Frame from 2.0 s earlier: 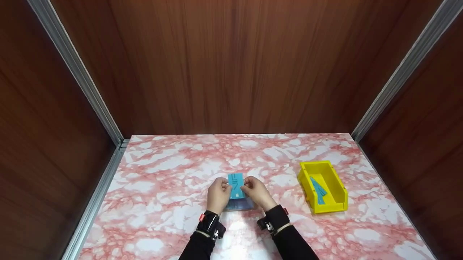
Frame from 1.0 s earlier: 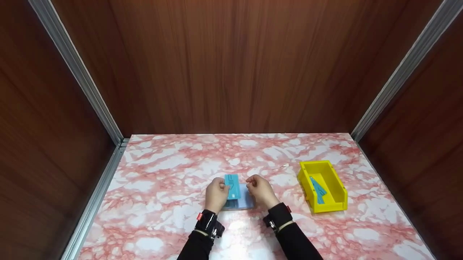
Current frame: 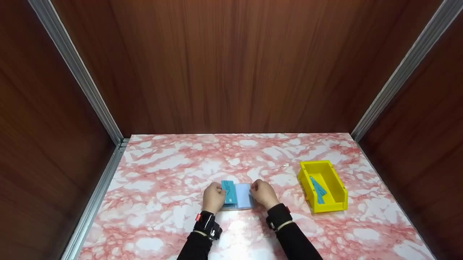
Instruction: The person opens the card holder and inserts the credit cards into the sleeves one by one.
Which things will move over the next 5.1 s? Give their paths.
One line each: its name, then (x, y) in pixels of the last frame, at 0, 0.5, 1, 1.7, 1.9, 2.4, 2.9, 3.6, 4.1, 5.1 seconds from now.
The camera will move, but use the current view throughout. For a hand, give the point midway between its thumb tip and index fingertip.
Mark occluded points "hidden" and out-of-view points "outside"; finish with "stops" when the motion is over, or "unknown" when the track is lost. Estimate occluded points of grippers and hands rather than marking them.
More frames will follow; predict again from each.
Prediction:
teal credit card: (229, 192) (228, 195) (228, 195) (229, 195) (230, 195) (232, 195) (234, 195) (239, 195) stops
left hand: (227, 187) (226, 189) (226, 191) (227, 191) (229, 191) (231, 192) (233, 191) (237, 190) (239, 191) (234, 189)

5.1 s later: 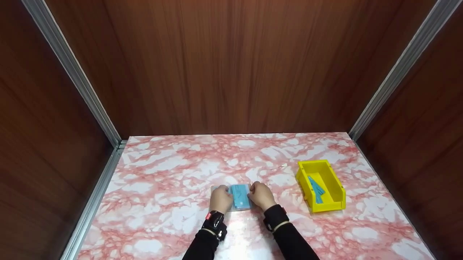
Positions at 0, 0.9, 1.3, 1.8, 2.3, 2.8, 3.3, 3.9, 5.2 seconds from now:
left hand: (233, 190) (219, 188) (217, 189) stops
right hand: (255, 190) (254, 190) (254, 191) (254, 190) (254, 190) (253, 188) (251, 184) (249, 183) (249, 179)

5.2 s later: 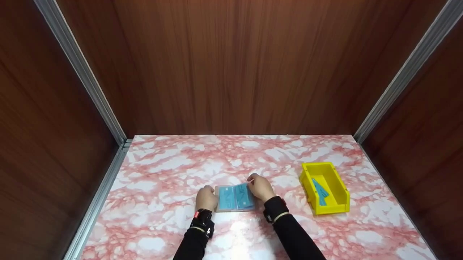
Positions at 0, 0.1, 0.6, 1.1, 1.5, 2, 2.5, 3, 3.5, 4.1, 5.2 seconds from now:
right hand: (252, 180) (251, 179) (246, 178) (239, 180) (235, 183) (236, 183) (246, 180) (263, 174) (288, 170) (311, 165) (325, 180)

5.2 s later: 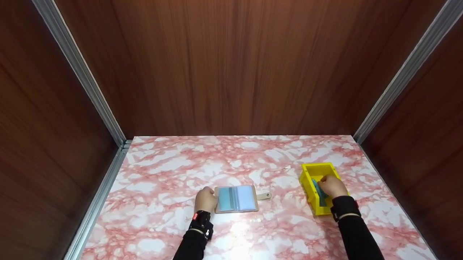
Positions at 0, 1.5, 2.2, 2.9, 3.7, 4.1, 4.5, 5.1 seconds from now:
teal credit card: (319, 189) (317, 187) (317, 187) (317, 187) (320, 187) (322, 180) (322, 172) (309, 167)
right hand: (325, 181) (326, 187) (325, 186) (326, 189) (329, 181) (332, 172) (333, 163) (320, 157)

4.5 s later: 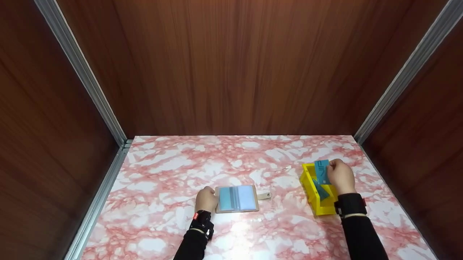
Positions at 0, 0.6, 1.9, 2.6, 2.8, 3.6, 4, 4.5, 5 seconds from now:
teal credit card: (323, 172) (310, 167) (273, 176) (259, 183) (255, 186) (245, 191) stops
right hand: (334, 163) (320, 157) (281, 167) (266, 174) (263, 176) (255, 183) stops

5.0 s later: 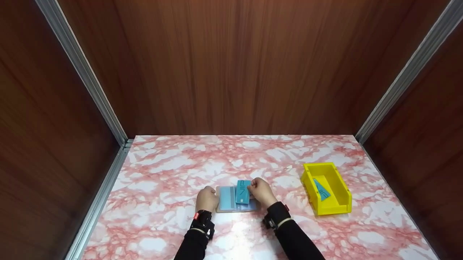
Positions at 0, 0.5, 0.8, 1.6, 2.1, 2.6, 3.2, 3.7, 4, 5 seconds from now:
teal credit card: (243, 192) (242, 192) (242, 193) (244, 190) (241, 195) (238, 197) (234, 197) (231, 197) stops
right hand: (253, 184) (253, 185) (253, 186) (256, 184) (251, 188) (248, 189) (245, 189) (243, 188) stops

